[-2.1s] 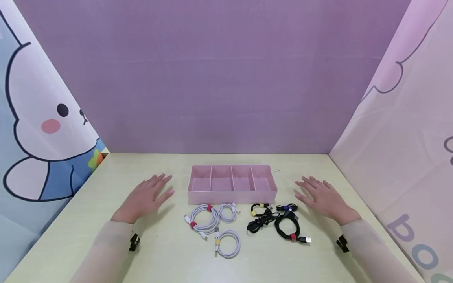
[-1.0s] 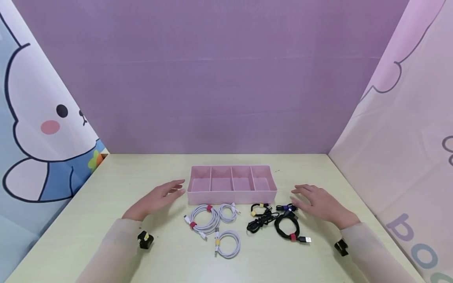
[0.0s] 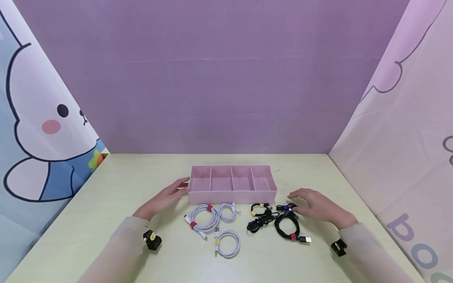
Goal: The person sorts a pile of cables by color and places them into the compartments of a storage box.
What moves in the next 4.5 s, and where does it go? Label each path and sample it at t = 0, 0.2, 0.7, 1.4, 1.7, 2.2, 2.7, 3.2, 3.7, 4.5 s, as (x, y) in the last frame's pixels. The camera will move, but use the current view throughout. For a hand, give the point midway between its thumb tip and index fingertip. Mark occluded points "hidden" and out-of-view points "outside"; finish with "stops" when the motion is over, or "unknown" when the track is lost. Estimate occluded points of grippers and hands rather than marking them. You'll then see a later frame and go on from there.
small black cable with blue tie: (287, 208) (287, 208) (287, 208) (286, 207) (286, 205) (287, 204) (288, 201) (290, 197) (291, 193) (288, 186)
right hand: (291, 204) (290, 204) (288, 204) (288, 207) (288, 206) (289, 205) (291, 203) (292, 199) (294, 195) (291, 188)

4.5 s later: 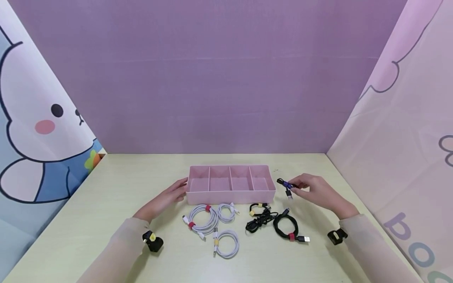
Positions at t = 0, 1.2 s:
small black cable with blue tie: (287, 186) (273, 179)
right hand: (289, 188) (276, 182)

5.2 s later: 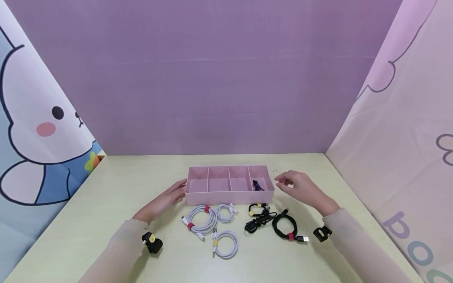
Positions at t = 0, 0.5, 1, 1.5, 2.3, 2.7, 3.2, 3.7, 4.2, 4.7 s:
right hand: (275, 184) (279, 189) (281, 196) (283, 202) (286, 211) (286, 213) (287, 216) stops

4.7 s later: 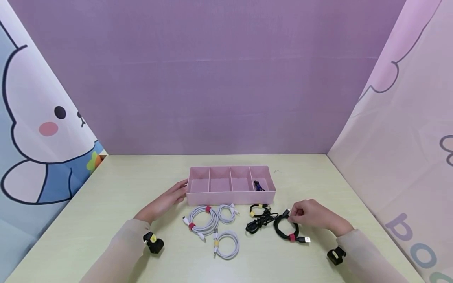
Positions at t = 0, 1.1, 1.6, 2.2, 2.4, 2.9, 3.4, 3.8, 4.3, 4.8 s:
coiled black cable with red tie: (287, 227) (287, 224) (288, 221) (289, 217) (288, 214) (286, 209) (282, 200) (280, 196) (277, 192) (276, 187)
right hand: (290, 221) (288, 215) (290, 213) (290, 208) (290, 205) (288, 201) (286, 193) (284, 189) (281, 185) (280, 180)

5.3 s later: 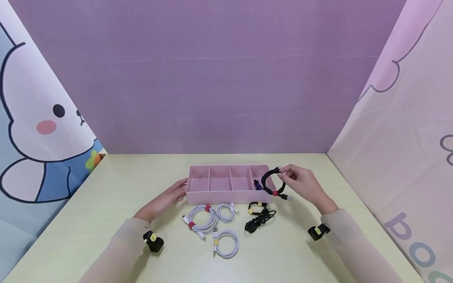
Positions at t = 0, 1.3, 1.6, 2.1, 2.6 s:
coiled black cable with red tie: (273, 182) (269, 174) (266, 173) stops
right hand: (278, 175) (272, 166) (271, 165) (269, 164) (267, 165)

